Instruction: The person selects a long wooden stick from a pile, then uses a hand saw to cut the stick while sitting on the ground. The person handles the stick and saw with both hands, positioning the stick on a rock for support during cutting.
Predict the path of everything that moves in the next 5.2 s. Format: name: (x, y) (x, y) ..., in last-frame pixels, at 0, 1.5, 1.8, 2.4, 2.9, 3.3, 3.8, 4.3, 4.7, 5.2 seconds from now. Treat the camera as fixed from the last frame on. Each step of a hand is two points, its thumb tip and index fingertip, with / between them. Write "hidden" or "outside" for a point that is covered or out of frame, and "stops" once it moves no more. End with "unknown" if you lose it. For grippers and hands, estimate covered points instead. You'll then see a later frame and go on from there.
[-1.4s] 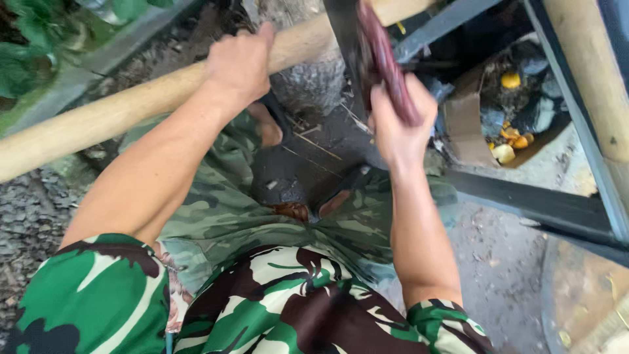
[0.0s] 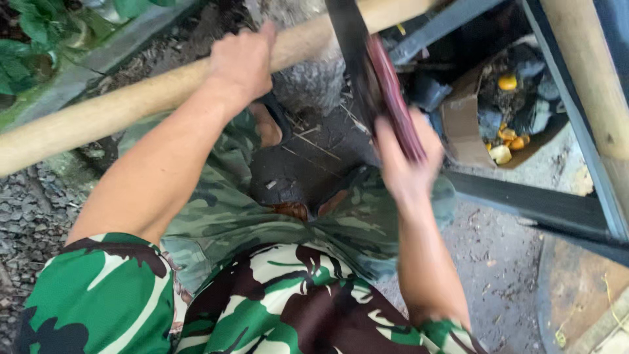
hand saw with dark red handle: (375, 69) (394, 117) (377, 74) (367, 51) (375, 83) (371, 57) (368, 29) (357, 7) (388, 107) (378, 78)
long wooden stick: (182, 85) (205, 82) (199, 88) (202, 77) (213, 70) stops
left hand: (259, 66)/(263, 30) (322, 52)/(313, 25) (319, 55)/(311, 29) (314, 48)/(304, 21) (318, 50)/(312, 17) (317, 51)/(309, 23) (319, 52)/(311, 17) (320, 54)/(311, 21) (322, 55)/(311, 26) (324, 50)/(312, 25)
right hand: (384, 123)/(389, 131) (405, 171)/(421, 142) (377, 111)/(392, 82) (370, 114)/(383, 86) (384, 155)/(400, 123) (383, 140)/(399, 110) (376, 108)/(390, 80) (366, 75)/(377, 48) (404, 176)/(418, 147) (393, 158)/(405, 130)

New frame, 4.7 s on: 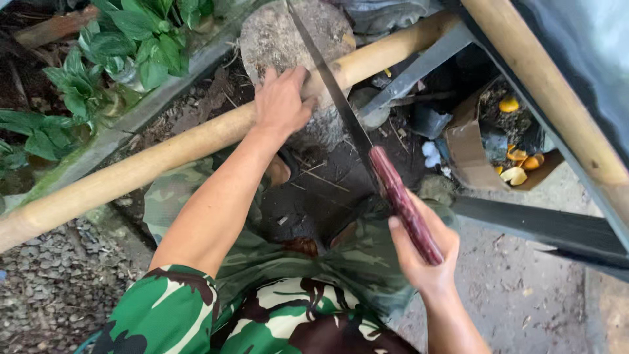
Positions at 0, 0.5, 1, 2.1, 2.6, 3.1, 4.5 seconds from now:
hand saw with dark red handle: (371, 149) (360, 124) (347, 96) (343, 89) (343, 83) (357, 107) (353, 96)
right hand: (394, 214)/(404, 185) (383, 196)/(392, 168) (365, 161)/(377, 133) (360, 150)/(371, 124) (354, 136)/(363, 109) (371, 164)/(383, 140) (371, 155)/(382, 129)

